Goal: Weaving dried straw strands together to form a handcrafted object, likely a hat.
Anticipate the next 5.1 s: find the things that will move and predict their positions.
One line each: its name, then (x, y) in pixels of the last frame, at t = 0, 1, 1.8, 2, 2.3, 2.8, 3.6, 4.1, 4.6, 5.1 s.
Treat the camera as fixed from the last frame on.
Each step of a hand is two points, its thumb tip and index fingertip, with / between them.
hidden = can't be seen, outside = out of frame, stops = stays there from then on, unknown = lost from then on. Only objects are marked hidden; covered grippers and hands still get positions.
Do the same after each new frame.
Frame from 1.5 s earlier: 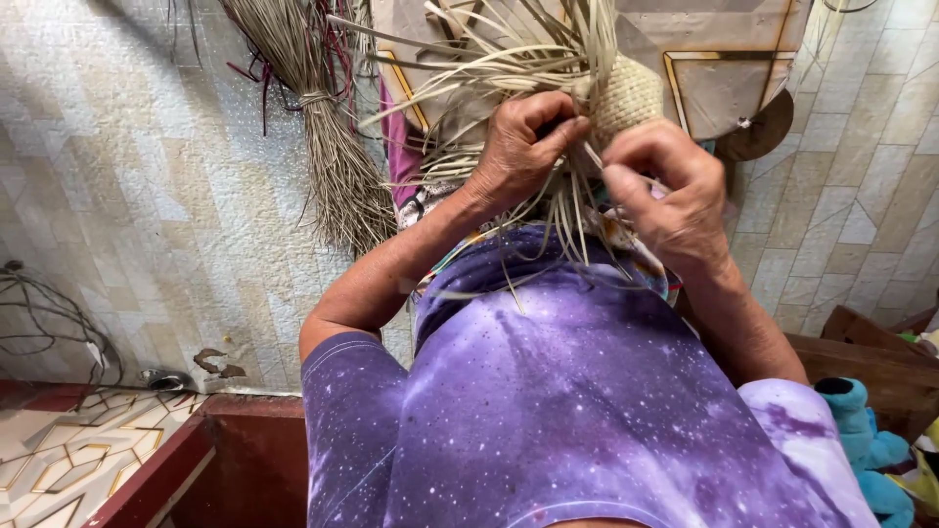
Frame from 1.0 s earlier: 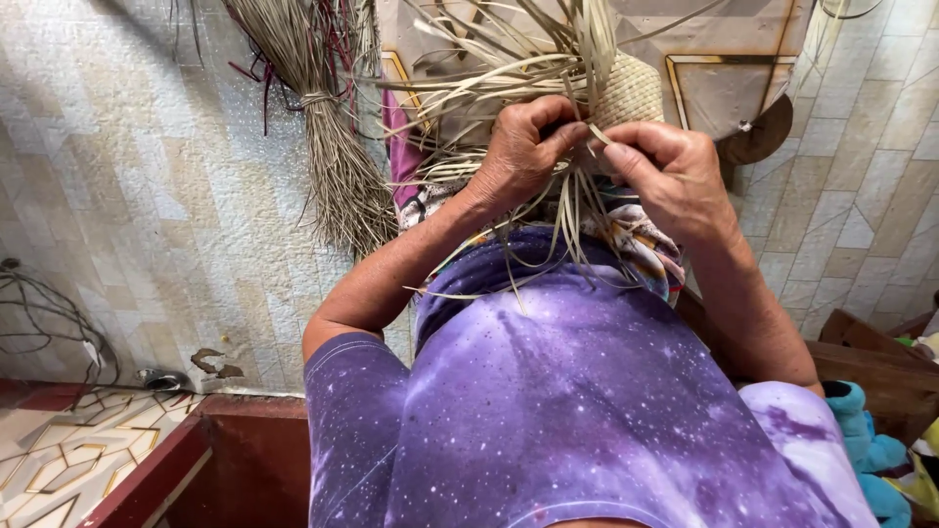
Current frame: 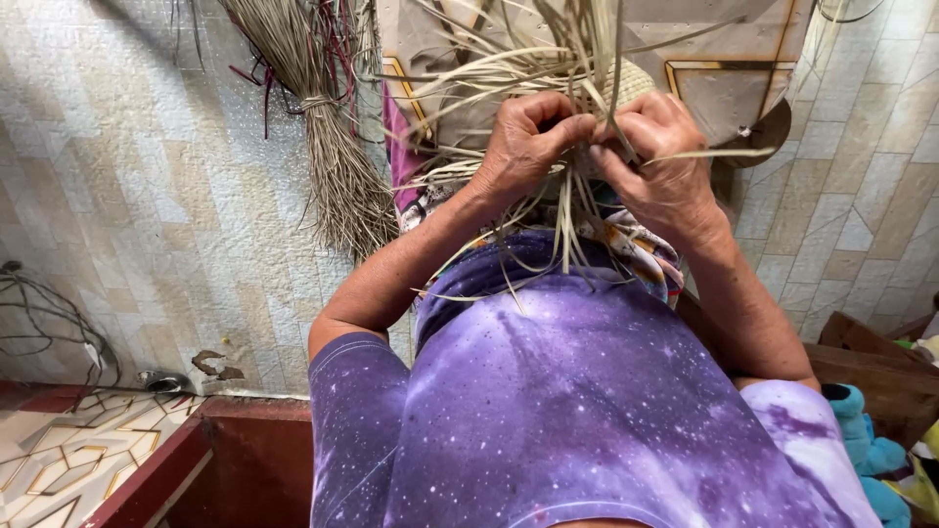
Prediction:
partly woven straw piece with loose strands: (590, 100) (581, 83) (596, 104) stops
left hand: (596, 120)/(575, 138) (574, 115)/(571, 102) (572, 83)/(586, 111) (588, 109)/(551, 137) (564, 114)/(583, 113) (583, 114)/(574, 123) (567, 124)/(550, 121) (566, 140)/(548, 147) (586, 163)/(599, 147) (598, 178)/(612, 163)
right hand: (595, 144)/(599, 136) (586, 113)/(574, 93) (647, 87)/(652, 56) (628, 151)/(647, 61) (621, 147)/(633, 68) (631, 113)/(655, 46) (607, 127)/(625, 123) (597, 138)/(626, 123) (603, 164)/(637, 153) (598, 157)/(597, 143)

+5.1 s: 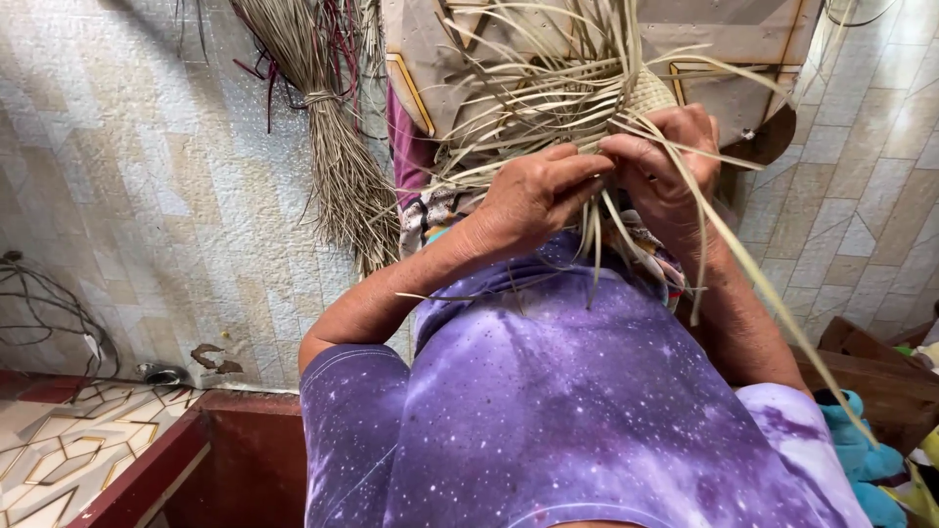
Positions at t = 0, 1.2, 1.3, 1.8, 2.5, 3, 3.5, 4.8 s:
partly woven straw piece with loose strands: (599, 106) (605, 106) (604, 106) (606, 111) (615, 117) (609, 122) (614, 123) (598, 65)
left hand: (601, 179)/(615, 165) (596, 137)/(592, 142) (600, 133)/(593, 143) (585, 133)/(590, 135) (597, 143)/(599, 145) (594, 145)/(606, 135) (612, 145)/(617, 134) (585, 121)/(562, 108)
right hand: (602, 158)/(601, 144) (615, 125)/(618, 124) (617, 126)/(618, 123) (793, 103)/(811, 84) (658, 165)/(660, 139) (625, 149)/(631, 144) (620, 168)/(616, 171) (613, 117)/(650, 35)

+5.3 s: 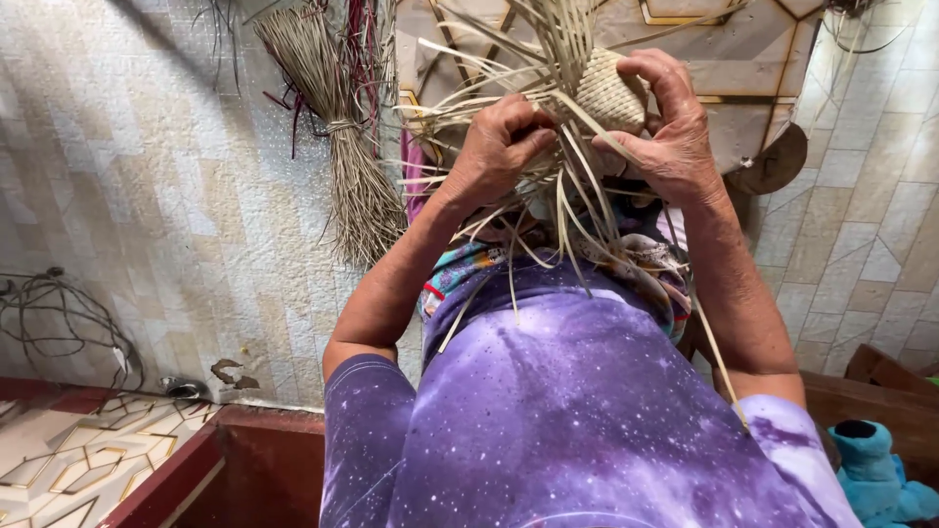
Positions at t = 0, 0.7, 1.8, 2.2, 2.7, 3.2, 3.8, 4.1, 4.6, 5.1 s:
partly woven straw piece with loose strands: (575, 97) (589, 109) (586, 113) (595, 117) (595, 125) (596, 129) (601, 131) stops
left hand: (553, 136)/(556, 126) (581, 147)/(578, 147) (588, 157)/(593, 150) (589, 156)/(590, 158) (591, 158)/(588, 162) (594, 160)/(590, 170) (587, 170)/(594, 173) (592, 164)/(589, 175) (599, 170)/(587, 183) (599, 168)/(593, 172)
right hand: (594, 142)/(618, 71) (592, 183)/(595, 173) (611, 143)/(584, 120) (591, 160)/(589, 138) (580, 183)/(581, 177) (602, 189)/(604, 184) (616, 174)/(615, 150) (598, 190)/(601, 175) (613, 186)/(622, 183) (609, 192)/(614, 195)

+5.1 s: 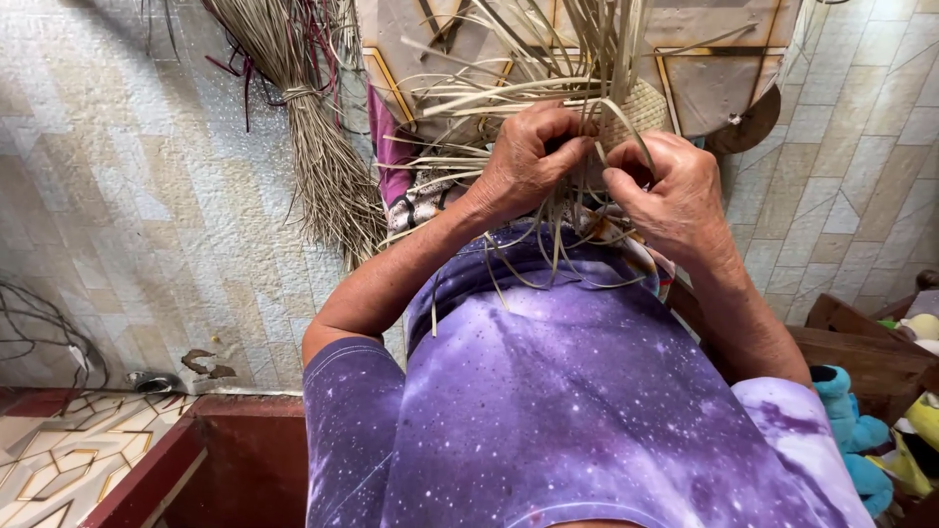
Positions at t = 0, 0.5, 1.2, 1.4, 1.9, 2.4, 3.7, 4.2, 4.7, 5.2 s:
partly woven straw piece with loose strands: (593, 103) (590, 104) (588, 102) (586, 102) (595, 93) (576, 76) (585, 69) (577, 91) (573, 97) (569, 97)
left hand: (590, 138)/(584, 143) (586, 143)/(590, 155) (581, 143)/(579, 149) (584, 140)/(578, 153) (593, 110)/(583, 115) (580, 106)/(580, 105) (585, 75)/(564, 111) (575, 76)/(567, 118) (557, 115)/(555, 122) (557, 140)/(574, 142)
right hand: (601, 165)/(607, 168) (631, 148)/(613, 141) (596, 138)/(604, 126) (602, 125)/(609, 129) (810, 215)/(692, 214) (589, 115)/(622, 111) (569, 152)/(576, 147) (568, 151)/(611, 43) (570, 150)/(625, 51) (590, 138)/(590, 118)

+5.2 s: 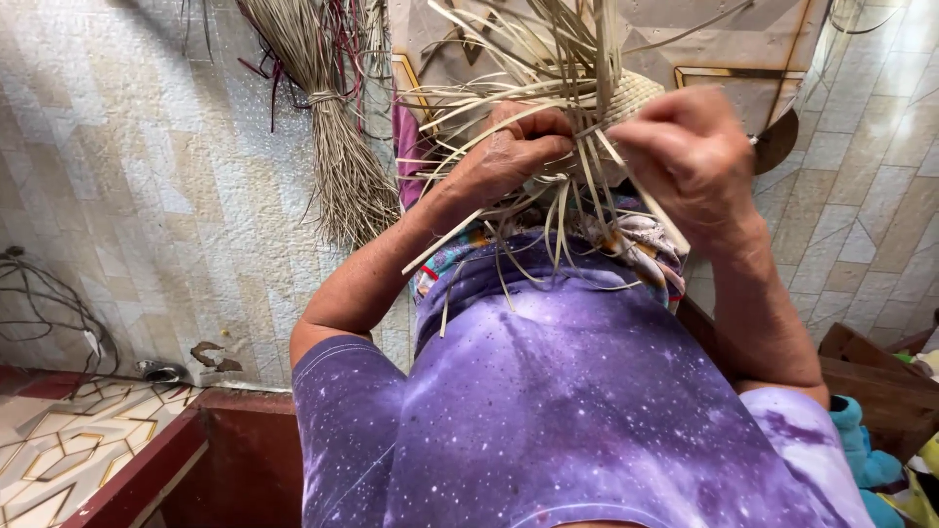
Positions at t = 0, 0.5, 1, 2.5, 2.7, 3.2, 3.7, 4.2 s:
partly woven straw piece with loose strands: (590, 106) (583, 97) (579, 101) (596, 103) (598, 112) (609, 113) (604, 111) (596, 111)
left hand: (575, 147)/(592, 149) (579, 150)/(581, 156) (583, 144)/(578, 157) (590, 135)/(593, 146) (598, 143)/(596, 149) (604, 151)/(602, 141) (598, 151)/(593, 157) (599, 143)/(604, 139)
right hand: (608, 145)/(609, 126) (586, 125)/(583, 116) (589, 131)/(586, 117) (590, 163)/(591, 157) (641, 153)/(625, 142) (620, 180)/(610, 179) (613, 154)/(609, 141) (607, 135)/(606, 126)

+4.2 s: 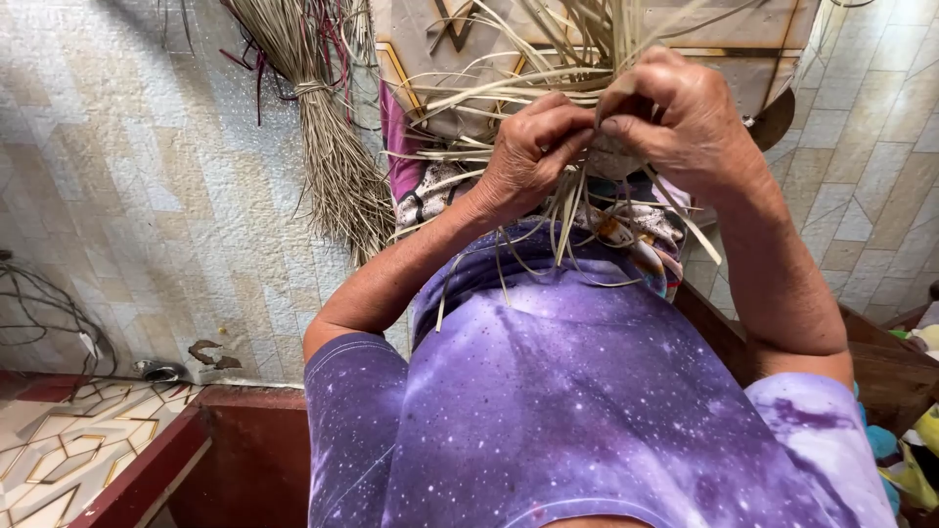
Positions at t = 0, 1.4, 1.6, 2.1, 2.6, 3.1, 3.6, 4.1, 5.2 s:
partly woven straw piece with loose strands: (590, 97) (595, 77) (593, 77) (593, 79) (598, 77) (598, 77) (599, 79) (584, 75) (589, 81)
left hand: (594, 131)/(599, 126) (598, 115)/(602, 104) (591, 115)/(595, 117) (596, 114)/(600, 113) (601, 112)/(606, 99) (616, 120)/(619, 113) (601, 117)/(600, 123) (593, 116)/(604, 104) (589, 107)/(585, 106)
right hand: (602, 121)/(601, 112) (617, 145)/(608, 142) (620, 126)/(595, 104) (606, 122)/(616, 108) (644, 130)/(640, 135) (618, 144)/(631, 151) (637, 132)/(606, 111) (596, 109)/(596, 97) outside/(739, 186)

